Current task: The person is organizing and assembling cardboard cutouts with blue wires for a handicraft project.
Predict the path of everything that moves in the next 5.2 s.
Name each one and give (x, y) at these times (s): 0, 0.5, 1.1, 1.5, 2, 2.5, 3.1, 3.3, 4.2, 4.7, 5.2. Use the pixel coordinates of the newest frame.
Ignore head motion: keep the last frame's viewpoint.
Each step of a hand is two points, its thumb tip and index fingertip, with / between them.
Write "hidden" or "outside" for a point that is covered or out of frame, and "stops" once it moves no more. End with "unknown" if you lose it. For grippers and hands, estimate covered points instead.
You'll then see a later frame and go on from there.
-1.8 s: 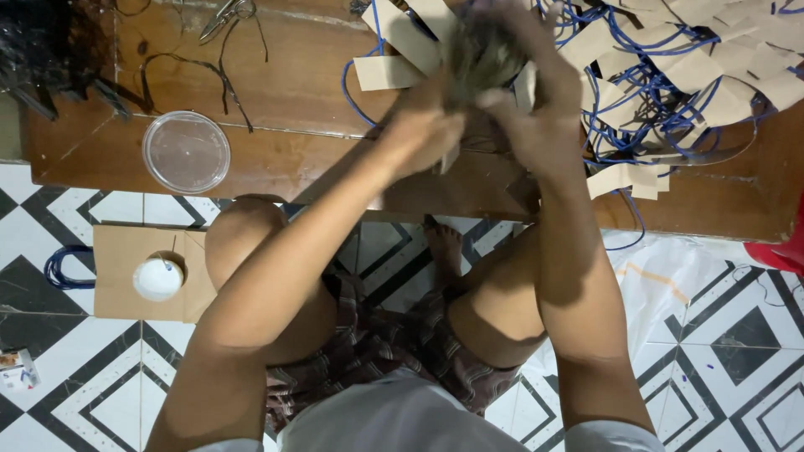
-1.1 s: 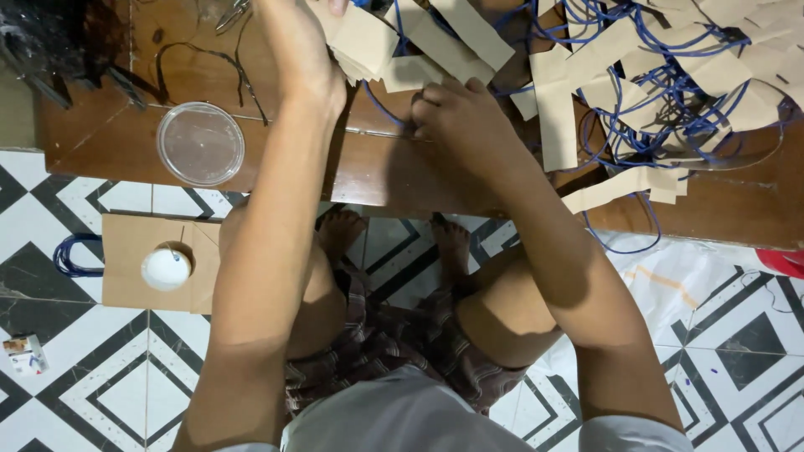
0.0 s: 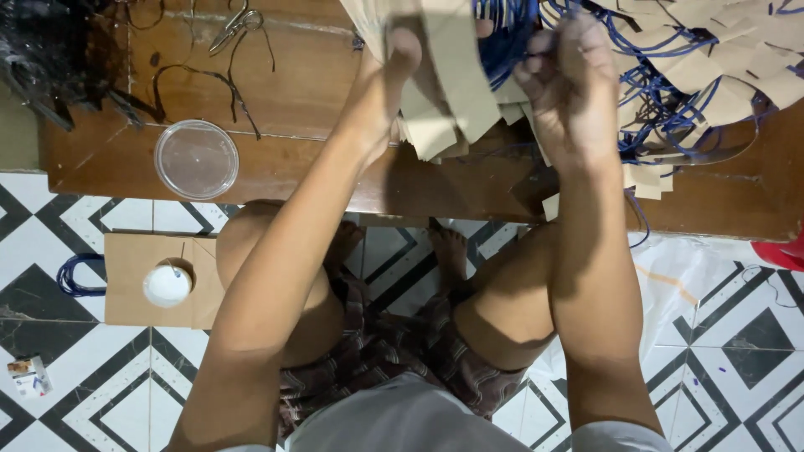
stack of cardboard strips with blue cords: (427, 69) (425, 64) (466, 95) (468, 95) (437, 69) (367, 68) (383, 58) (391, 55) (470, 62) (422, 43) (343, 42)
cardboard strip with blue cord: (462, 75) (448, 99) hidden hidden hidden hidden hidden hidden hidden hidden hidden
cardboard strip with blue cord: hidden hidden hidden hidden (452, 184) (452, 184) (459, 184) (500, 154) hidden hidden hidden
left hand: (407, 50)/(429, 18) (445, 54)/(455, 39) (482, 112)/(484, 116) (472, 139)/(481, 125) (470, 59)/(478, 7) outside/(353, 23) outside/(397, 13) (388, 10)/(421, 22) (478, 117)/(468, 61) (444, 67)/(424, 39) outside/(357, 29)
right hand: (569, 34)/(566, 28) (540, 42)/(537, 37) (545, 54)/(539, 23) (518, 73)/(514, 58) (515, 59)/(504, 85) (448, 104)/(442, 62) (480, 86)/(469, 74) (537, 42)/(539, 33) (458, 82)/(483, 13) (496, 67)/outside (480, 148)/(470, 104)

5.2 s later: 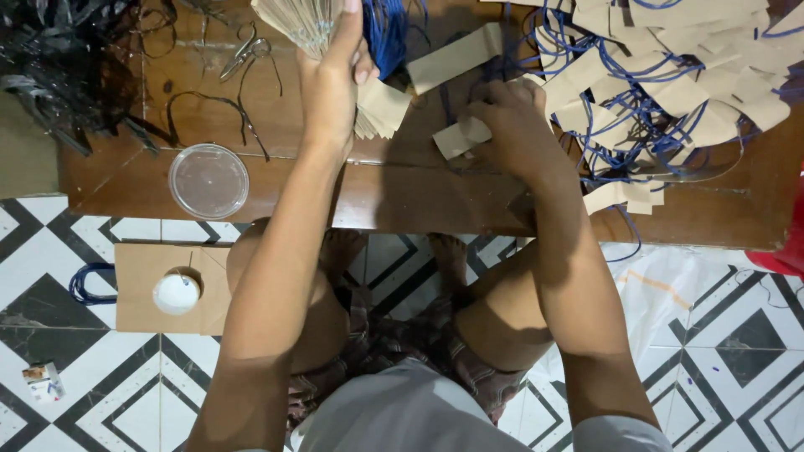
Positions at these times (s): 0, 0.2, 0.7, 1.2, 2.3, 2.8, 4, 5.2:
stack of cardboard strips with blue cords: (345, 56) (340, 54) (366, 62) (437, 70) (445, 119) (367, 79) (427, 84) (458, 98)
cardboard strip with blue cord: (462, 136) (488, 95) (581, 81) (471, 74) hidden hidden hidden hidden
cardboard strip with blue cord: hidden hidden hidden hidden hidden (482, 86) (455, 92) hidden
left hand: (351, 8)/(359, 44) (341, 4)/(354, 33) (378, 13)/(385, 36) (468, 121)/(463, 67) (461, 151)/(473, 137) (351, 21)/(378, 19) (452, 89)/(462, 58) (469, 167)/(482, 111)
right hand: (478, 155)/(468, 113) (481, 120)/(483, 78) (612, 46)/(593, 42) (450, 130)/(481, 47) (519, 124)/(499, 86) (490, 142)/(500, 107) (487, 110)/(479, 95) (445, 135)/(483, 61)

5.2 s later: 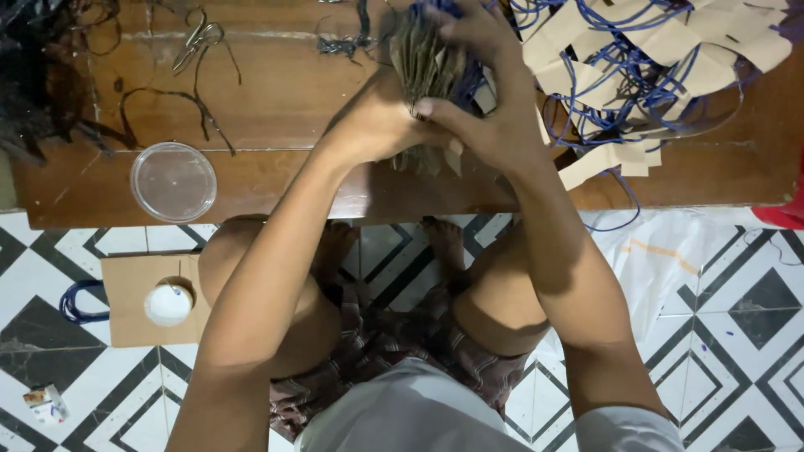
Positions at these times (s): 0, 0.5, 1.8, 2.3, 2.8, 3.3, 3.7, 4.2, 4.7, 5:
stack of cardboard strips with blue cords: (430, 73) (438, 72) (331, 22) (332, 30) (340, 39) (338, 26) (404, 62) (411, 70) (417, 78) (410, 67)
cardboard strip with blue cord: hidden hidden (532, 3) (535, 16) (537, 29) (542, 60) (468, 109) (456, 125) (462, 92) (458, 81)
left hand: (450, 147)/(459, 85) (435, 124)/(442, 122) outside outside outside outside (429, 43)/(436, 29) (453, 91)/(453, 30) (450, 95)/(461, 32) (459, 85)/(458, 35)
right hand: (417, 114)/(449, 29) (483, 80)/outside outside (601, 12)/outside outside outside outside/(553, 11) (512, 21)/(511, 3) (544, 2)/outside (507, 33)/outside

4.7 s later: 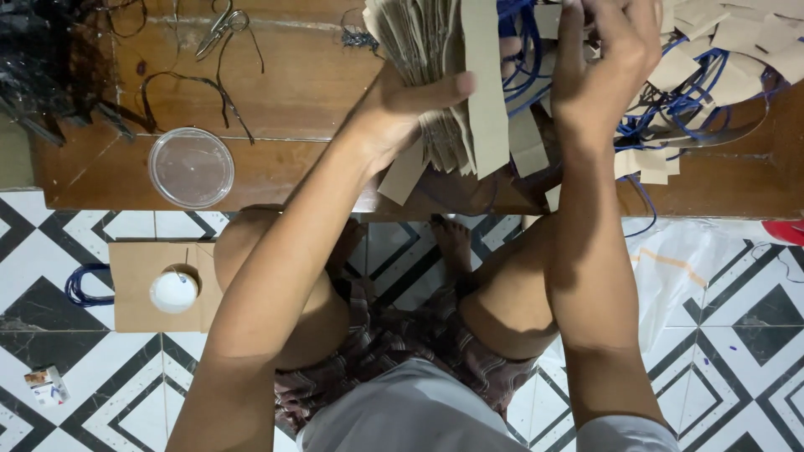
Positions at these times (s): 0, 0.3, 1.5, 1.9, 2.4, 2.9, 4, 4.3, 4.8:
stack of cardboard strips with blue cords: (440, 75) (434, 63) (397, 47) (390, 61) (400, 86) (422, 97) (390, 64) (382, 73) (390, 69)
cardboard strip with blue cord: (403, 173) (403, 173) (403, 173) (427, 139) (488, 69) (472, 85) hidden hidden hidden
cardboard strip with blue cord: (526, 142) (526, 142) (526, 142) (526, 142) (526, 142) (526, 142) (526, 142) (526, 142) (540, 98)
left hand: (474, 93)/(486, 30) (483, 83)/(484, 33) (404, 27)/(420, 19) (373, 10)/(398, 24) (391, 16)/(428, 28) (473, 76)/(424, 38) (361, 4)/(381, 10) (362, 14)/(388, 13) (384, 14)/(398, 16)
right hand: (571, 3)/outside (533, 32)/outside (499, 62)/(511, 28) (480, 139)/(480, 108) (549, 50)/(562, 45) (524, 29)/(538, 38) (443, 159)/(477, 145) (444, 152)/(453, 142) (695, 18)/(682, 9)

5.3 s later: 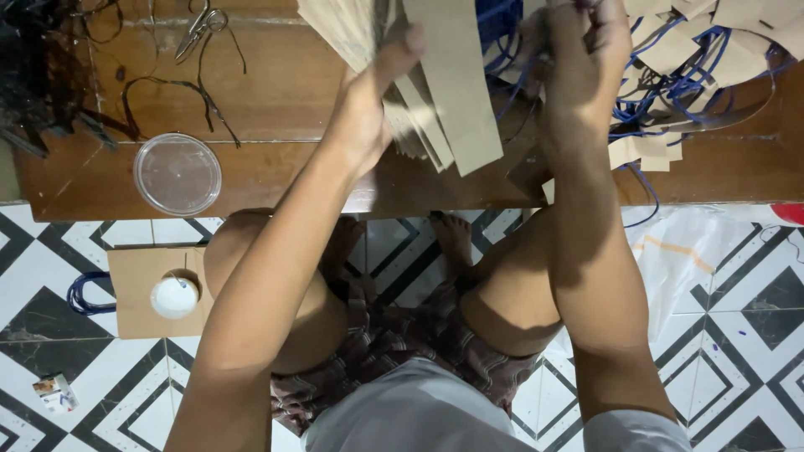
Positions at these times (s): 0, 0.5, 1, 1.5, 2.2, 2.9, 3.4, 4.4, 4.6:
stack of cardboard strips with blue cords: (389, 69) (379, 48) (421, 58) (460, 73) (359, 43) (348, 36) (381, 44) (424, 50) (405, 41)
cardboard strip with blue cord: (457, 85) (430, 80) hidden hidden hidden hidden hidden hidden hidden
cardboard strip with blue cord: hidden hidden hidden hidden (473, 61) (505, 26) (409, 88) hidden hidden
left hand: (409, 58)/(412, 24) (385, 23)/(403, 7) (467, 77)/(461, 46) (467, 132)/(471, 121) outside/(381, 5) outside (409, 38)/(419, 26) (473, 63)/(460, 40) (453, 52)/(437, 21)
right hand: (554, 6)/outside (449, 78)/(460, 25) (457, 59)/(462, 22) (439, 99)/(435, 44) (482, 127)/(484, 82) (531, 68)/(520, 51) (483, 87)/(470, 78) outside unknown

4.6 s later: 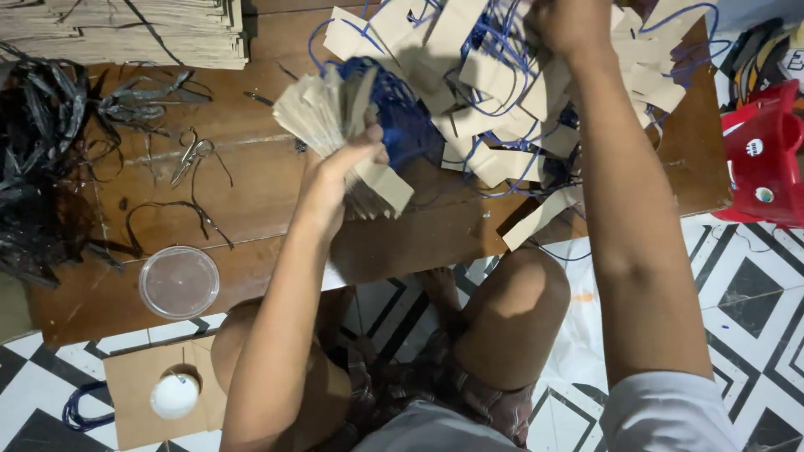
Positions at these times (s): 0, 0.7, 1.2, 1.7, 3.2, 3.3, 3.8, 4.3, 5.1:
stack of cardboard strips with blue cords: (342, 136) (223, 117) (246, 118) (279, 117) (281, 132) (276, 132) (321, 146) (349, 218) (399, 291)
tangled clump of cardboard strips and cords: (496, 57) (490, 79) (486, 97) (473, 100) hidden hidden hidden hidden hidden
cardboard strip with blue cord: hidden hidden hidden hidden (532, 104) (464, 107) (375, 216) (387, 219) hidden
left hand: (380, 139)/(366, 115) (226, 90)/(240, 92) (250, 86)/(266, 93) (300, 93)/(290, 71) (285, 121)/(308, 97) (290, 134)/(307, 101) (314, 151)/(350, 124) (371, 245)/(382, 187) (441, 332)/(429, 262)

